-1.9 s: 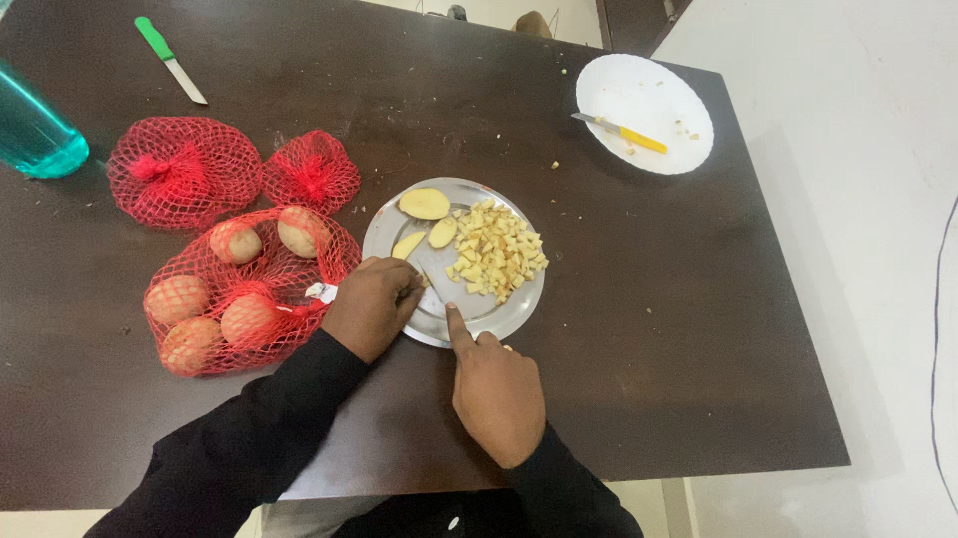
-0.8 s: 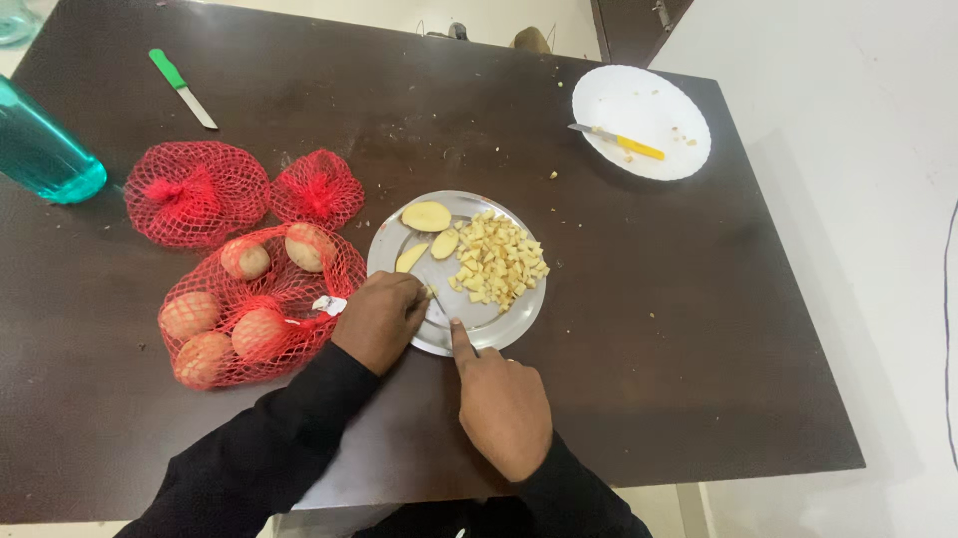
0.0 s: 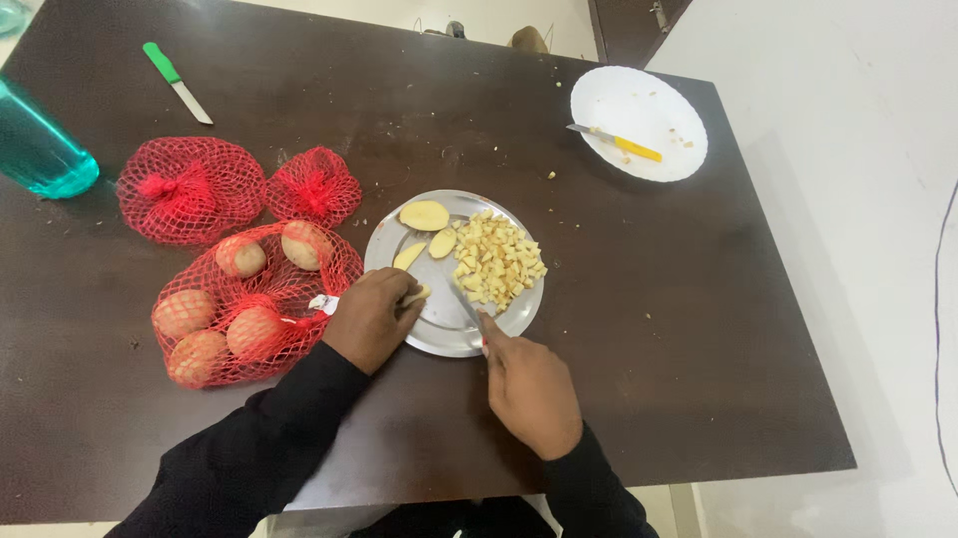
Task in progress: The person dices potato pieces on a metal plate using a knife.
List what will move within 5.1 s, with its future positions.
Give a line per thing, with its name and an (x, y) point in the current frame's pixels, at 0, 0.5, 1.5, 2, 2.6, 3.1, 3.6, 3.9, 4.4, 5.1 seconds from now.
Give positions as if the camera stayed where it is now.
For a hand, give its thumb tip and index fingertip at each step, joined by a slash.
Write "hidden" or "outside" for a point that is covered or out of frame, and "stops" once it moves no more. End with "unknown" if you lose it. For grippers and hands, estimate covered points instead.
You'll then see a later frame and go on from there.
red-handled knife: (470, 309) (444, 308) (432, 300) (440, 314) (459, 303) (485, 296) (443, 313) (441, 313) (433, 305) (440, 320)
right hand: (491, 351)/(483, 310) (468, 366)/(461, 317) (460, 360)/(445, 305) (471, 380)/(455, 324) (483, 355)/(475, 314) (501, 336)/(496, 293) (468, 371)/(459, 322) (466, 373)/(459, 323) (462, 365)/(447, 309) (472, 387)/(459, 330)

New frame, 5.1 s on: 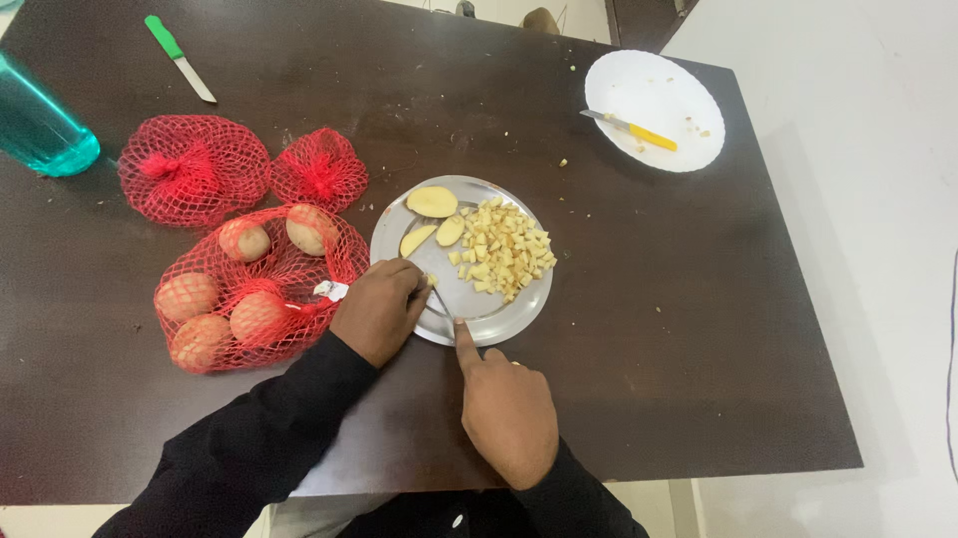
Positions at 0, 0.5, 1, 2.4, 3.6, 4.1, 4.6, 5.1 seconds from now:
red-handled knife: (448, 311) (471, 298) (473, 298) (437, 298) (449, 312) (477, 295) (447, 304) (445, 303)
right hand: (478, 379)/(467, 322) (494, 350)/(487, 304) (494, 343)/(489, 306) (459, 357)/(450, 302) (474, 362)/(467, 321) (499, 344)/(489, 294) (474, 363)/(466, 312) (469, 364)/(461, 314)

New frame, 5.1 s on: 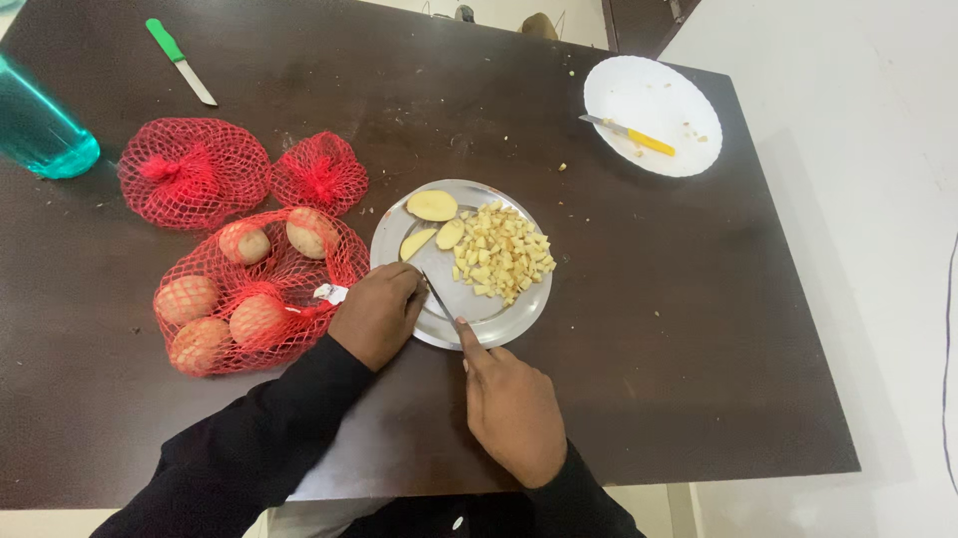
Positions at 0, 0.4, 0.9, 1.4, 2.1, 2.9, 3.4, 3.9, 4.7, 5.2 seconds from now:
red-handled knife: (445, 306) (441, 305) (437, 302) (440, 309) (481, 298) (442, 306) (436, 299) (446, 316) (479, 302) (448, 316)
right hand: (469, 367)/(460, 317) (464, 366)/(458, 317) (462, 354)/(452, 305) (469, 366)/(459, 314) (499, 339)/(495, 301) (469, 369)/(461, 319) (466, 363)/(453, 303) (473, 371)/(464, 323) (501, 357)/(492, 311) (471, 374)/(463, 325)

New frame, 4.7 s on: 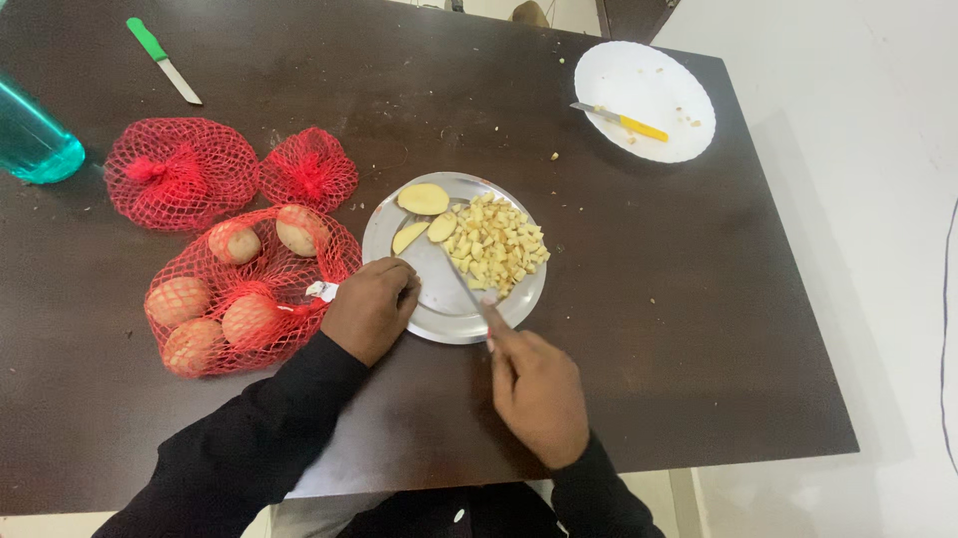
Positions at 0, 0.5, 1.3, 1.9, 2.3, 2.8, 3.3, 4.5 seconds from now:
red-handled knife: (473, 294) (442, 310) (433, 300) (439, 309) (457, 305) (443, 308) stops
right hand: (497, 349)/(487, 304) (467, 368)/(458, 318) (461, 359)/(450, 306) (475, 368)/(458, 313) (483, 351)/(475, 313) (469, 362)/(458, 314) stops

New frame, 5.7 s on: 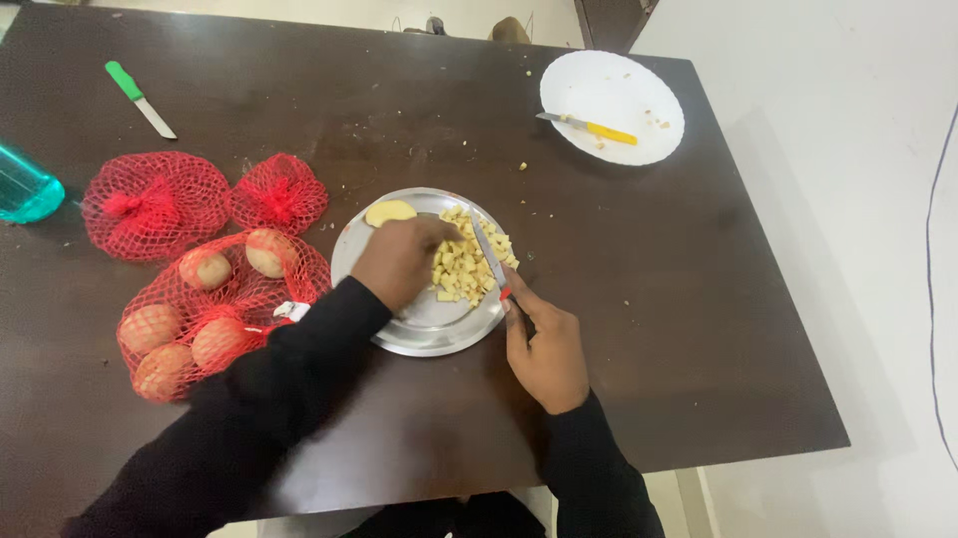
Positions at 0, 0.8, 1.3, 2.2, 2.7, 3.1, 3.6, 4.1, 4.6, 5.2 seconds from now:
red-handled knife: (493, 262) (456, 279) (441, 288) (410, 300) (405, 295) (404, 293) (419, 304) (447, 286) (413, 305) (405, 297)
potato slice: hidden (381, 244) (385, 286) (394, 281) stops
left hand: (435, 245)/(456, 235) (380, 262)/(366, 240) (384, 297)/(378, 282) (390, 298)/(382, 298) (385, 296)/(381, 295) (384, 295)/(382, 294) (385, 292)/(383, 290) (391, 303)/(394, 284) (392, 301)/(384, 301) (390, 301)/(383, 303)
right hand: (509, 304)/(504, 259) (480, 320)/(472, 278) (469, 330)/(456, 289) (442, 360)/(424, 306) (437, 359)/(423, 302) (436, 359)/(420, 300) (458, 364)/(437, 315) (470, 336)/(461, 292) (445, 362)/(430, 314) (439, 361)/(417, 300)

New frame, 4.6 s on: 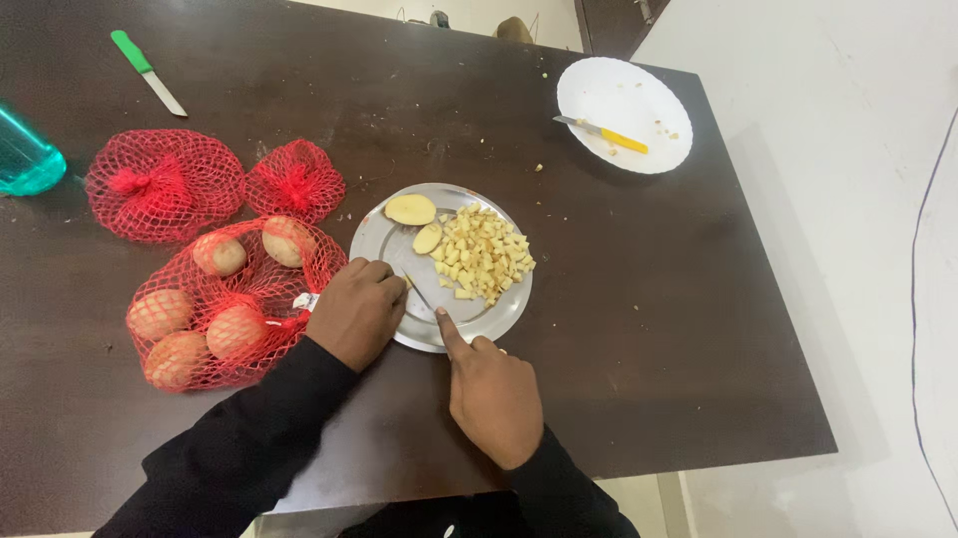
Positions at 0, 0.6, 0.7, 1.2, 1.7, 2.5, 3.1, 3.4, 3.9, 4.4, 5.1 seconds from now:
red-handled knife: (427, 302) (417, 294) (418, 294) (421, 300) (430, 309) (428, 302) (416, 297) (418, 299) (445, 303) (451, 298) (418, 306)
right hand: (457, 360)/(443, 311) (449, 358)/(430, 297) (449, 360)/(430, 298) (455, 373)/(437, 307) (469, 376)/(446, 316) (459, 362)/(446, 311) (446, 361)/(430, 301) (450, 365)/(431, 301) (477, 356)/(461, 309) (473, 342)/(460, 298) (444, 368)/(433, 314)

